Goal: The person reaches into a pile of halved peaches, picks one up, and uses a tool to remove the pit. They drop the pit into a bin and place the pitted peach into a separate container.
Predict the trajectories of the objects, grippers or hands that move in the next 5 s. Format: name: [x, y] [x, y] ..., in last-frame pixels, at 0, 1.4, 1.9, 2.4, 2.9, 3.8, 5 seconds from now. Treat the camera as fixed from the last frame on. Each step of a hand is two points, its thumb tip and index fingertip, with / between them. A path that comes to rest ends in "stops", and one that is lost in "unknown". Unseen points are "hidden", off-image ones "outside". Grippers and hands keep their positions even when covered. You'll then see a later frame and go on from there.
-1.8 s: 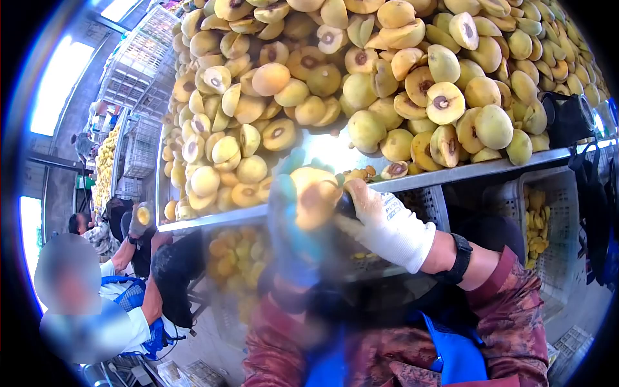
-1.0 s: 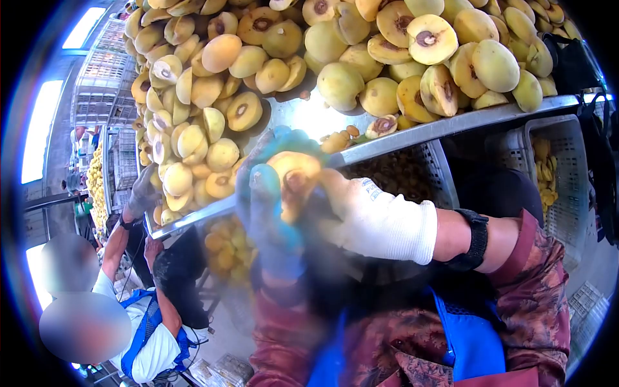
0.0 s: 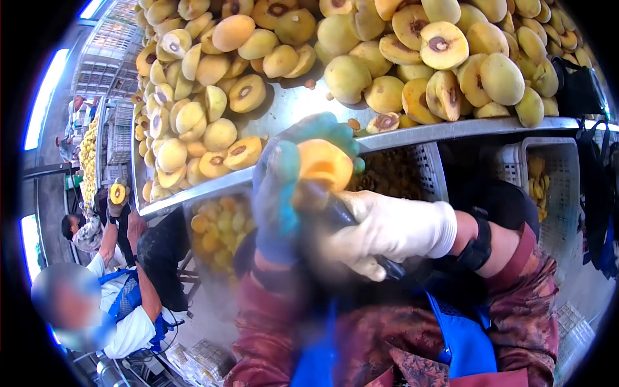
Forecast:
black-handled pitting tool: [342, 217] [358, 132] [346, 133] [320, 173] [314, 191] [343, 216] hidden
yellow peach half: [243, 152] [324, 140] [298, 158] [289, 159] [291, 162] [323, 178] hidden
left hand: [275, 149]/[323, 124] [334, 167]/[303, 96] [255, 145]/[280, 125] [264, 150]/[276, 121] [262, 155]/[275, 124] [318, 162]/[332, 143] [223, 152]/[201, 128]
right hand: [329, 252]/[344, 247] [328, 155]/[332, 142] [321, 163]/[335, 133] [316, 184]/[320, 165] [322, 199]/[319, 175] [335, 261]/[351, 257] [368, 200]/[364, 194]

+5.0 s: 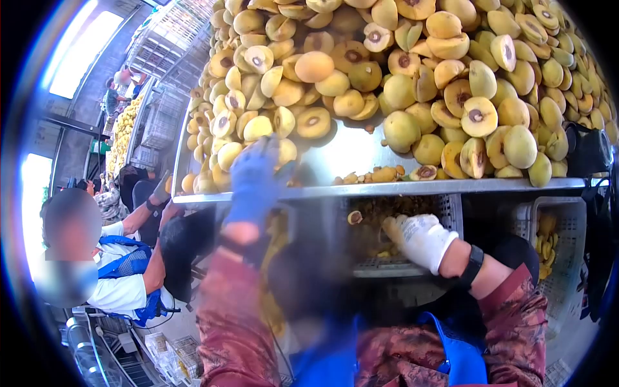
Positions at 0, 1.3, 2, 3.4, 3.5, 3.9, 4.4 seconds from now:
black-handled pitting tool: hidden [393, 193] hidden [367, 221] [371, 223] [376, 235] [390, 242]
yellow peach half: [283, 152] [352, 179] [372, 188] [361, 195] [364, 197] [375, 205] [377, 209]
left hand: [287, 167]/[273, 141] [324, 153]/[355, 149] [356, 165]/[376, 152] [352, 178]/[359, 159] [352, 174]/[369, 160] [390, 198]/[395, 183] [392, 207]/[402, 195]
right hand: [399, 234]/[397, 228] [381, 209]/[388, 181] [396, 191]/[388, 170] [367, 238]/[368, 221] [370, 239]/[372, 219] [373, 252]/[378, 234] [380, 265]/[379, 263]

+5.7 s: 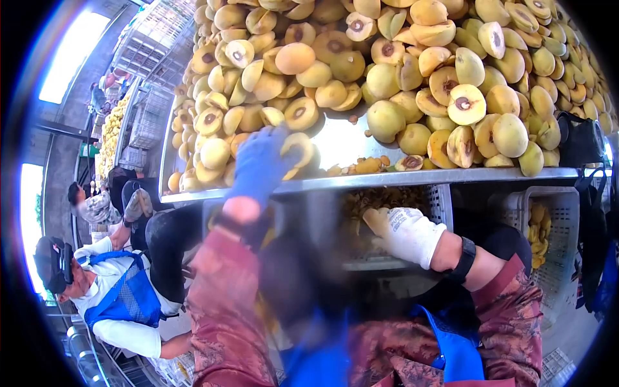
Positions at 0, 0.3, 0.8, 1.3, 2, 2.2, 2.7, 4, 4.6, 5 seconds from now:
black-handled pitting tool: hidden [367, 199] [373, 192] [362, 201] [355, 220] [359, 222] [370, 230] [375, 205] [394, 179] [377, 174]
yellow peach half: [296, 153] [314, 151] [344, 175] [348, 180] [355, 190] [360, 190] [360, 200] hidden hidden hidden
yellow peach half: [288, 166] [288, 166] [288, 166] [288, 166] [288, 166] [288, 166] [288, 166] [283, 167] [321, 173] [343, 175]
left hand: [295, 154]/[282, 128] [316, 153]/[315, 124] [344, 179]/[334, 152] [347, 169]/[350, 147] [350, 174]/[350, 160] [354, 170]/[359, 161] [333, 185]/[359, 165] [282, 164]/[261, 149] [311, 174]/[315, 136] [309, 152]/[342, 142]
right hand: [374, 237]/[375, 225] [357, 218]/[360, 198] [362, 207]/[376, 187] [362, 208]/[367, 197] [349, 238]/[350, 216] [351, 242]/[348, 226] [361, 259]/[371, 264] [375, 222]/[382, 202] [379, 201]/[384, 167] [354, 188]/[358, 175]

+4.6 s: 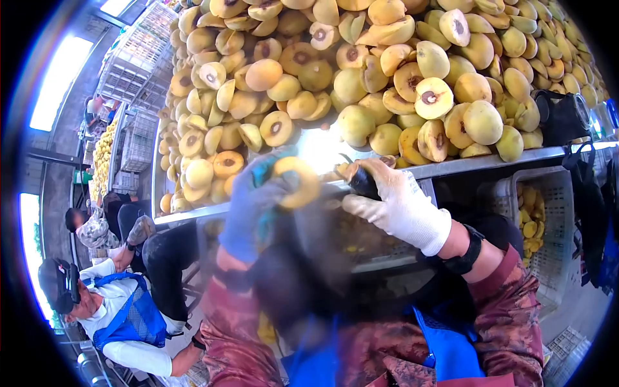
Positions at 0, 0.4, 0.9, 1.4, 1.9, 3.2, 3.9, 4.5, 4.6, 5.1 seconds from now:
black-handled pitting tool: [362, 182] [344, 179] [341, 179] [338, 202] [334, 212] [339, 230] [344, 247] [332, 235] [332, 237] [332, 222]
yellow peach half: [295, 183] [317, 183] [323, 195] [302, 191] [314, 199] [337, 201] [330, 215] [309, 192] [291, 193] hidden
left hand: [281, 186]/[283, 150] [276, 166]/[310, 152] [289, 177]/[318, 168] [261, 173]/[303, 156] [287, 180]/[305, 173] [336, 193]/[350, 180] [326, 208]/[347, 202] [296, 173]/[317, 156] [267, 174]/[296, 158] [240, 162]/[223, 143]
right hand: [348, 205]/[351, 171] [321, 195]/[327, 182] [339, 190]/[331, 158] [329, 218]/[338, 199] [335, 222]/[341, 207] [335, 249]/[338, 227] [336, 275]/[342, 274] [329, 252]/[327, 236] [340, 246]/[334, 230] [353, 244]/[348, 239]

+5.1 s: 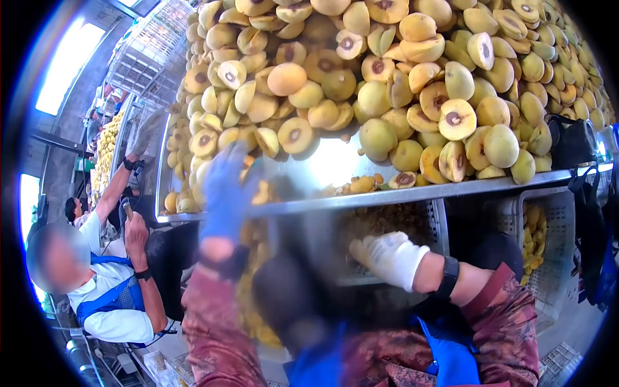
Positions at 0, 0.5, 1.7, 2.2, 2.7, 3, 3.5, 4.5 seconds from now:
black-handled pitting tool: [352, 236] [353, 219] [348, 206] [345, 224] [346, 239] [354, 245] [349, 236] hidden
yellow peach half: [295, 135] [314, 152] [331, 191] [333, 202] [350, 212] [351, 217] [343, 198] hidden
left hand: [258, 168]/[241, 146] [310, 156]/[308, 128] [330, 182]/[326, 155] [305, 186]/[326, 165] [347, 197]/[360, 185] [359, 215]/[370, 203] [333, 182]/[348, 166] [291, 111]/[308, 79]
right hand: [368, 258]/[363, 253] [349, 234]/[351, 214] [343, 222]/[354, 199] [345, 238]/[344, 215] [345, 257]/[348, 239] [347, 272]/[354, 267] [338, 262]/[346, 253] [372, 259]/[373, 250]

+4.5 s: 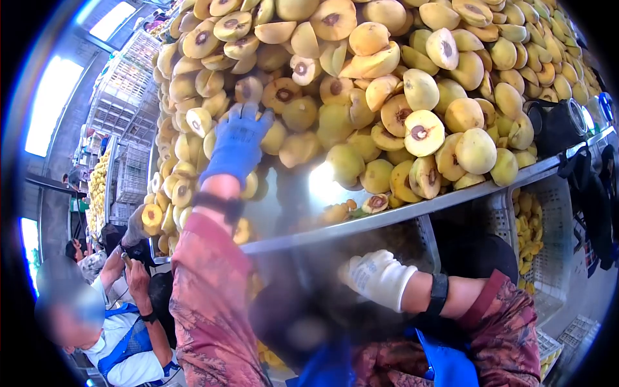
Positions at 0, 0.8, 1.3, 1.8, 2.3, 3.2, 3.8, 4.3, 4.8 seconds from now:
black-handled pitting tool: hidden [322, 251] [326, 263] [320, 260] [329, 276] [320, 303] [324, 281] [328, 258] [332, 253]
orange-yellow peach half: [250, 118] [295, 246] [307, 255] [301, 240] [321, 256] [287, 251] hidden hidden hidden
yellow peach half: [273, 135] [272, 185] [272, 185] [272, 185] [272, 185] [272, 185] [272, 183] [272, 224] [302, 252]
left hand: [256, 150]/[268, 114] [254, 229]/[290, 205] [282, 236]/[305, 214] [286, 239]/[282, 211] [315, 240]/[324, 228] [267, 239]/[283, 220] [278, 202]/[261, 164] [237, 215]/[258, 193] [269, 237]/[290, 213]
right hand: [355, 286]/[355, 277] [319, 267]/[324, 243] [326, 276]/[330, 258] [315, 284]/[322, 261] [324, 301]/[324, 285] [326, 314]/[317, 293] [357, 287]/[351, 278] [323, 277]/[327, 251] [323, 272]/[336, 247]

